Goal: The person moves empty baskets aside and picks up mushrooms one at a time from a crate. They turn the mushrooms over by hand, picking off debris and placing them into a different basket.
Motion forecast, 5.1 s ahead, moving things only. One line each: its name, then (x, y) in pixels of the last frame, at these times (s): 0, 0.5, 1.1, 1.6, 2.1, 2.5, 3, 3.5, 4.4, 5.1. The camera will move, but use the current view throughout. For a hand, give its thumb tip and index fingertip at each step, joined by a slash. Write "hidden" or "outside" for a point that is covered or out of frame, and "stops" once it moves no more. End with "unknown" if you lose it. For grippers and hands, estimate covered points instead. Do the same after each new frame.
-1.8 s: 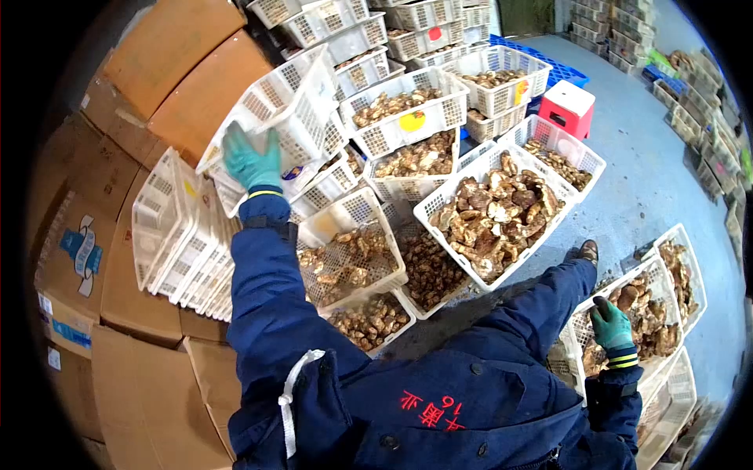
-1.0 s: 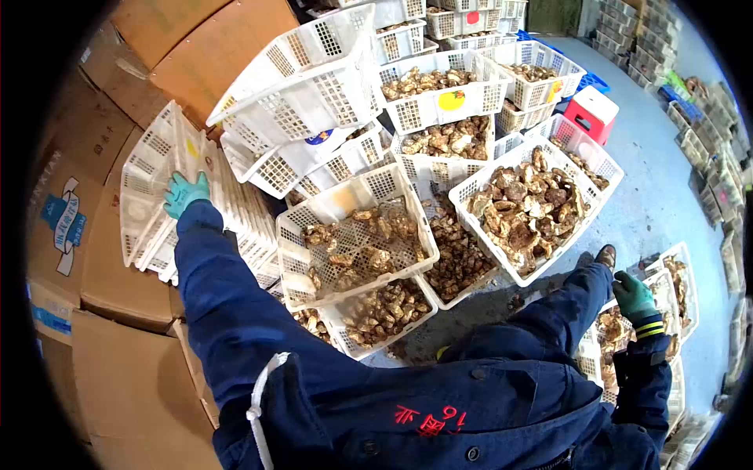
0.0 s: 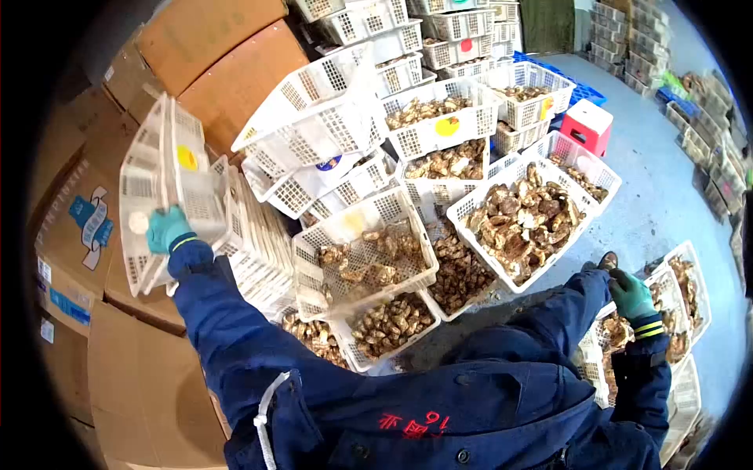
white basket with yellow sticker: (182, 188) (187, 96) outside (695, 316) (683, 346) (699, 342) (693, 344) (681, 323) (678, 321) (730, 325)
off-white perforated basket: (151, 192) (148, 92) hidden (733, 271) (719, 315) (733, 315) (724, 323) (717, 290) (708, 290) (739, 278)
left hand: (175, 201)/(164, 208) (129, 150)/(125, 164) unknown
right hand: (611, 288)/(612, 274) (623, 287)/(625, 276) (674, 272)/(692, 239) (684, 261)/(703, 237) (685, 297)/(697, 284) (683, 290)/(697, 276) (688, 268)/(695, 267) (676, 246)/(688, 248) unknown

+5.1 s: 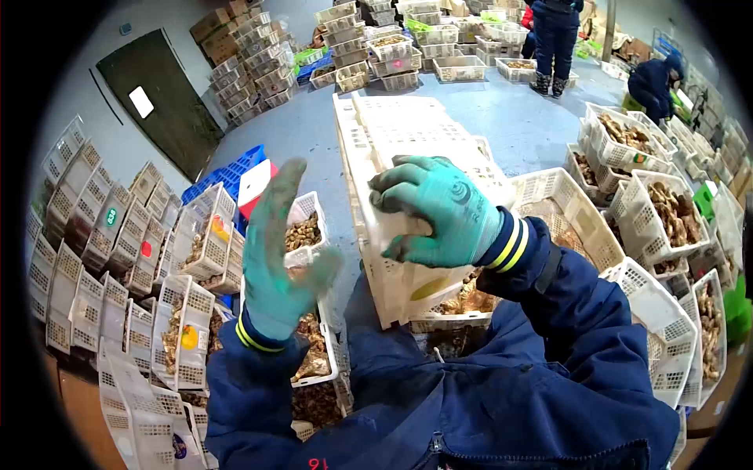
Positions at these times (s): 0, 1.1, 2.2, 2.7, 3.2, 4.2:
white basket with yellow sticker: (429, 211) (453, 187) (484, 229) (456, 217) (366, 272) (357, 246)
off-white perforated basket: (359, 200) (287, 172) (296, 160) (307, 161) (349, 236) (262, 308)
left hand: (338, 246)/(300, 168) (321, 244)/(327, 224) (334, 234)/(330, 223) (325, 204)/(310, 173) (333, 231)/(337, 202) (319, 317)/(302, 292)
right hand: (395, 252)/(387, 206) (387, 274)/(377, 197) (384, 270)/(380, 220) (375, 233)/(382, 208) (367, 217)/(355, 197) (432, 186)/(409, 169)

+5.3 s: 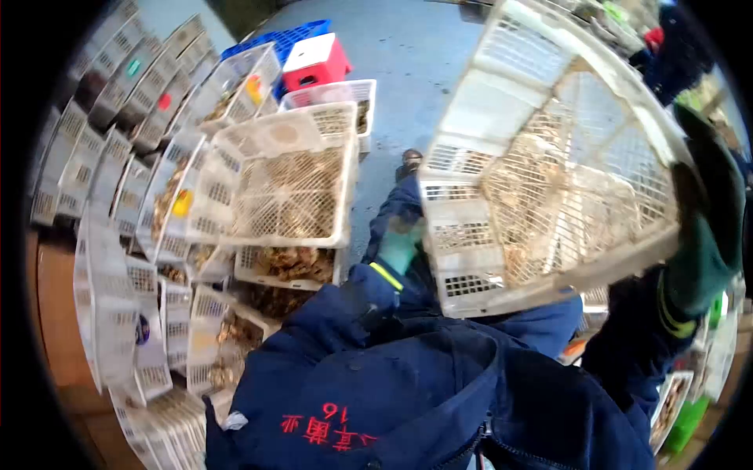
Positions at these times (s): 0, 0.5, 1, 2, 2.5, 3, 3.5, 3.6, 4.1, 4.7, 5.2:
white basket with yellow sticker: (553, 176) (359, 201) hidden (95, 330) hidden hidden hidden hidden hidden hidden hidden
large mushroom with round brown cap: hidden hidden hidden hidden (475, 173) (475, 173) (475, 167) (477, 170) (476, 176) (479, 197) (621, 252)
left hand: (428, 226)/(426, 226) (375, 188)/(389, 180) (88, 412)/(82, 387) (154, 303)/(164, 264) (460, 201)/(466, 206) (451, 198)/(458, 206) (456, 200)/(462, 207) (459, 199)/(463, 208) (483, 215)/(485, 191) (480, 226)/(472, 200) (477, 216)/(485, 217)

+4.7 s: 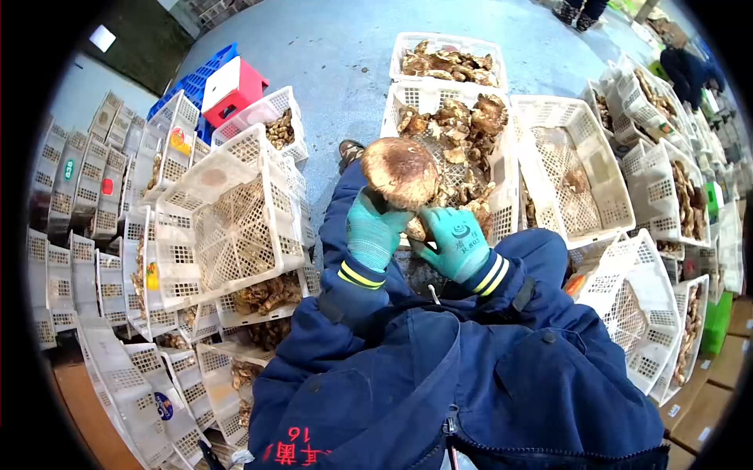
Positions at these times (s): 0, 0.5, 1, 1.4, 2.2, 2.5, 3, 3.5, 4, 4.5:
large mushroom with round brown cap: (400, 176) (584, 184) (656, 274) (632, 293) hidden hidden hidden hidden hidden hidden
large mushroom with wide flat cap: (469, 224) (469, 224) (469, 224) (469, 224) (469, 224) (470, 216) (406, 184) (413, 174) (444, 170) (569, 162)
left hand: (410, 207)/(394, 182) (402, 197)/(416, 193) (424, 201)/(435, 202) (406, 196)/(418, 203) (371, 198)/(387, 200) (385, 204)/(401, 201) (416, 234)/(417, 217) (402, 204)/(401, 198) (437, 204)/(424, 205) (370, 187)/(376, 189)
right hand: (416, 248)/(418, 211) (592, 236)/(560, 220) (630, 301)/(636, 297) (619, 324)/(626, 320) (480, 184)/(488, 175) (483, 185)/(478, 183) (448, 265)/(434, 252) (442, 231)/(436, 215) (449, 245)/(441, 248) (570, 182)/(569, 188)

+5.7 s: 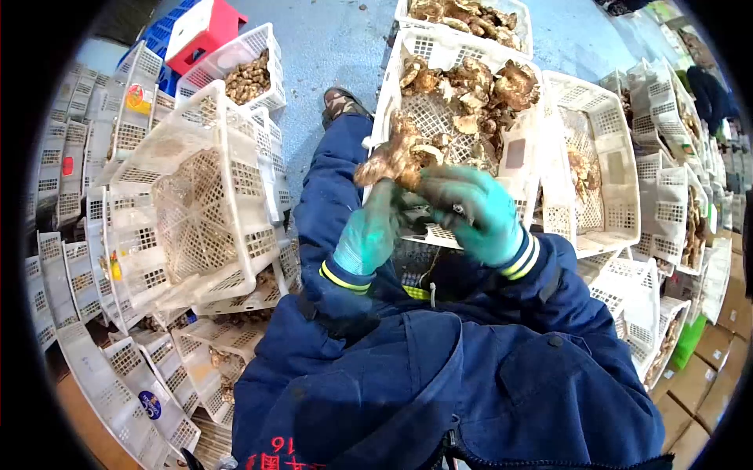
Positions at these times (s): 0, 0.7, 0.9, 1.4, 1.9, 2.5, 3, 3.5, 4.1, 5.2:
mushroom with speckled brown cap: (391, 162) (390, 182) (428, 163) (592, 170) stops
mushroom with ragged brown cap: (516, 86) (516, 86) (516, 86) (516, 86) (504, 87) (516, 214) (436, 171) (146, 165) (161, 194) (161, 194)
slender brown mushroom: hidden hidden hidden hidden hidden hidden hidden hidden (496, 98) (475, 97)
left hand: (380, 189)/(411, 191) (414, 226)/(413, 200) (438, 212)/(438, 186) (419, 176)/(429, 177) (407, 173)/(420, 176) (408, 185)/(431, 172) (402, 229)/(406, 206) (145, 244)/(170, 195) (393, 179)/(411, 183) (374, 161)/(400, 158)
right hand: (446, 211)/(434, 188) (431, 255)/(417, 238) (469, 230)/(455, 228) (553, 91)/(558, 84) (497, 95)/(509, 83) (550, 207)/(533, 184) (519, 183)/(508, 155) (515, 152)/(512, 148) (490, 106)/(504, 101) (469, 93)/(474, 79)

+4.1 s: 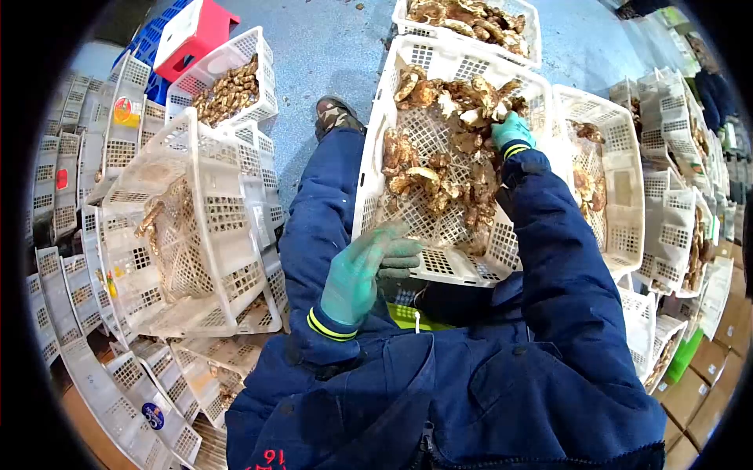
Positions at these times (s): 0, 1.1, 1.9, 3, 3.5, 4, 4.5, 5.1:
slender brown mushroom: (500, 114) (477, 112) (408, 264) (173, 219) stops
white mushroom piece: hidden hidden hidden (478, 114) (299, 223) (159, 198) stops
mushroom with broken brown and white cap: hidden hidden hidden (454, 103) (454, 108) (453, 113) (447, 128) (357, 181)
left hand: (377, 235)/(400, 229) (350, 237)/(387, 209) (413, 300)/(441, 294) (395, 231)/(416, 222) (261, 229)/(306, 180) (369, 203)/(411, 205) (417, 233)/(397, 189) (373, 213)/(379, 207)
right hand: (494, 125)/(509, 118) (471, 111)/(477, 95) (479, 292)/(454, 293) (478, 120)/(483, 107) (457, 137)/(457, 109) (460, 121)/(466, 112) (446, 159)/(450, 164) (450, 141)/(454, 122)

